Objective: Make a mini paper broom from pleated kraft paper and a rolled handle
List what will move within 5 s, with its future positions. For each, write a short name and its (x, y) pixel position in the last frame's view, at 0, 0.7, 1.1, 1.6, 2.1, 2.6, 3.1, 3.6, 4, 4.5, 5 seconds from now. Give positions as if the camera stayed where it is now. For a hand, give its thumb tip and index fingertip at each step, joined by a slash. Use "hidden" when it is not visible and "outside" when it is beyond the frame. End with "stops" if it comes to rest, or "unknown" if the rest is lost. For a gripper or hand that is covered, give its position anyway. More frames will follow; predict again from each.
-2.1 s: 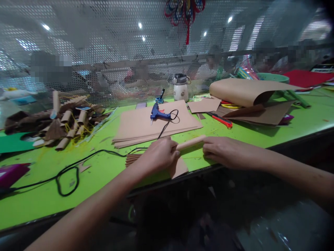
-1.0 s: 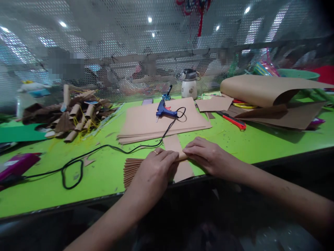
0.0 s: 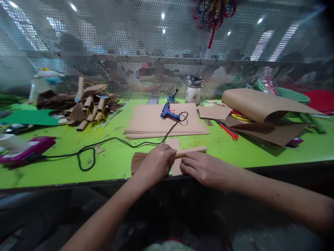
kraft paper broom with pleated head: (172, 155) (171, 157) (170, 158) (167, 158) (168, 159) (168, 159) (167, 159) stops
small kraft paper strip: (176, 155) (176, 155) (177, 154) (174, 153) (173, 152) (173, 151) (173, 151) (173, 151) (172, 152) (173, 151) (171, 148)
left hand: (174, 156)/(176, 159) (173, 156)/(173, 161) (173, 157)/(175, 160) (171, 159)/(175, 159) (171, 160)/(173, 163) (172, 161)/(175, 161) (171, 160)/(176, 158) (171, 160)/(176, 159) (171, 161)/(175, 160) (171, 160)/(175, 160) (168, 167)/(175, 160)
right hand: (188, 172)/(184, 171) (187, 169)/(182, 167) (189, 166)/(186, 167) (186, 167)/(183, 167) (184, 167)/(181, 169) (182, 168)/(174, 151) (186, 170)/(187, 159) (185, 169)/(189, 161) (184, 172)/(184, 171) (181, 171)/(179, 171) (180, 156)/(179, 162)

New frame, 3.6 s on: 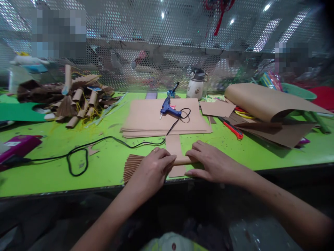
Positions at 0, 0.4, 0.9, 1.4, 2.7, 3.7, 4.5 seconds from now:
kraft paper broom with pleated head: (168, 162) (168, 163) (168, 163) (166, 164) (167, 162) (167, 157) (166, 154)
left hand: (173, 164)/(178, 162) (173, 164)/(177, 163) (173, 164)/(177, 163) (169, 171)/(178, 163) (171, 163)/(169, 166) (170, 157)/(171, 160) (172, 154)/(171, 156)
right hand: (188, 173)/(192, 163) (187, 177)/(187, 176) (184, 176)/(182, 175) (183, 160)/(182, 165) (184, 165)/(179, 164) (177, 156)/(178, 159) (183, 156)/(179, 155)

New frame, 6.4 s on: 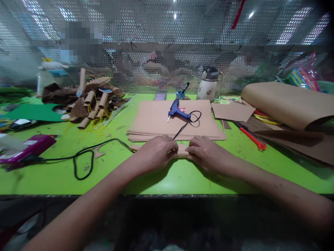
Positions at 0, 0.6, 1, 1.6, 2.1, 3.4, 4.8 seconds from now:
kraft paper broom with pleated head: (173, 153) (173, 152) (175, 150) (174, 148) (172, 133) (140, 174) (168, 142)
small kraft paper strip: (181, 152) (178, 153) (180, 151) (177, 147) (175, 134) (144, 173) (168, 137)
left hand: (179, 153)/(177, 154) (177, 153)/(179, 155) (178, 149)/(178, 152) (178, 147)/(182, 142) (183, 141)/(185, 137) (151, 176)/(150, 160) (172, 132)/(176, 132)
right hand: (187, 156)/(189, 157) (186, 158)/(182, 154) (183, 151)/(184, 154) (182, 150)/(181, 151) (186, 143)/(182, 141) (175, 210)/(160, 202) (167, 200)/(166, 172)

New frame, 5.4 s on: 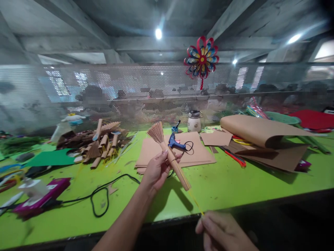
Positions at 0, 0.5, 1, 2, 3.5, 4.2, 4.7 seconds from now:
kraft paper broom with pleated head: (172, 159) (168, 159) (174, 162) (155, 157) (172, 165) stops
small kraft paper strip: (171, 157) (167, 156) (173, 159) (155, 156) (173, 162) stops
blue hot glue gun: (175, 144) (175, 144) (175, 144) (172, 140) (198, 150) (199, 152) (198, 150)
left hand: (168, 151)/(171, 151) (167, 151)/(170, 150) (173, 155)/(177, 154) (154, 153)/(156, 151) (174, 156)/(178, 156) stops

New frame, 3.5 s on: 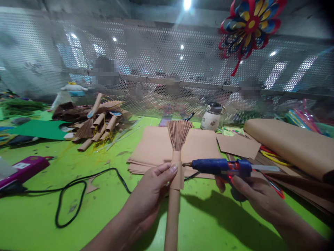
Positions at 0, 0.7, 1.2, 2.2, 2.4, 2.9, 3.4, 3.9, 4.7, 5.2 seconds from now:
blue hot glue gun: (222, 168) (224, 171) (223, 167) (226, 168) (227, 168) (225, 170) (226, 168) (224, 170) (224, 176) (224, 175)
right hand: (229, 178)/(224, 192) (229, 180)/(226, 196) (228, 177)/(223, 192) (230, 178)/(226, 193) (230, 180)/(225, 193) (229, 181)/(224, 193) (229, 177)/(224, 192) (228, 181)/(225, 195) (230, 186)/(227, 201) (229, 186)/(227, 200)

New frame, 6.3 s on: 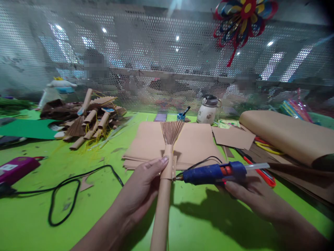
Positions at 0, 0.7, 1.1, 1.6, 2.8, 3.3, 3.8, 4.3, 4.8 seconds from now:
kraft paper broom with pleated head: (166, 177) (168, 178) (168, 178) (167, 178) (161, 170) (163, 165) (159, 158) (160, 165) (163, 171)
small kraft paper strip: (169, 167) (170, 170) (170, 169) (170, 169) (162, 162) (163, 164) (159, 163) (162, 168) (165, 176)
blue hot glue gun: (215, 174) (216, 162) (215, 169) (219, 158) (189, 171) stops
left hand: (171, 160)/(175, 163) (174, 161)/(177, 164) (173, 161)/(176, 163) (174, 162)/(176, 164) (164, 155)/(164, 154) (166, 157)/(168, 155) (164, 160)/(163, 153) (164, 164)/(166, 155) (165, 169)/(167, 156)
right hand: (222, 186)/(220, 194) (221, 170)/(215, 182) (222, 178)/(219, 188) (222, 169)/(216, 179) (200, 179)/(189, 166) (171, 186)/(172, 192) (162, 191)/(162, 199) (168, 197)/(169, 210) (172, 208)/(173, 216)

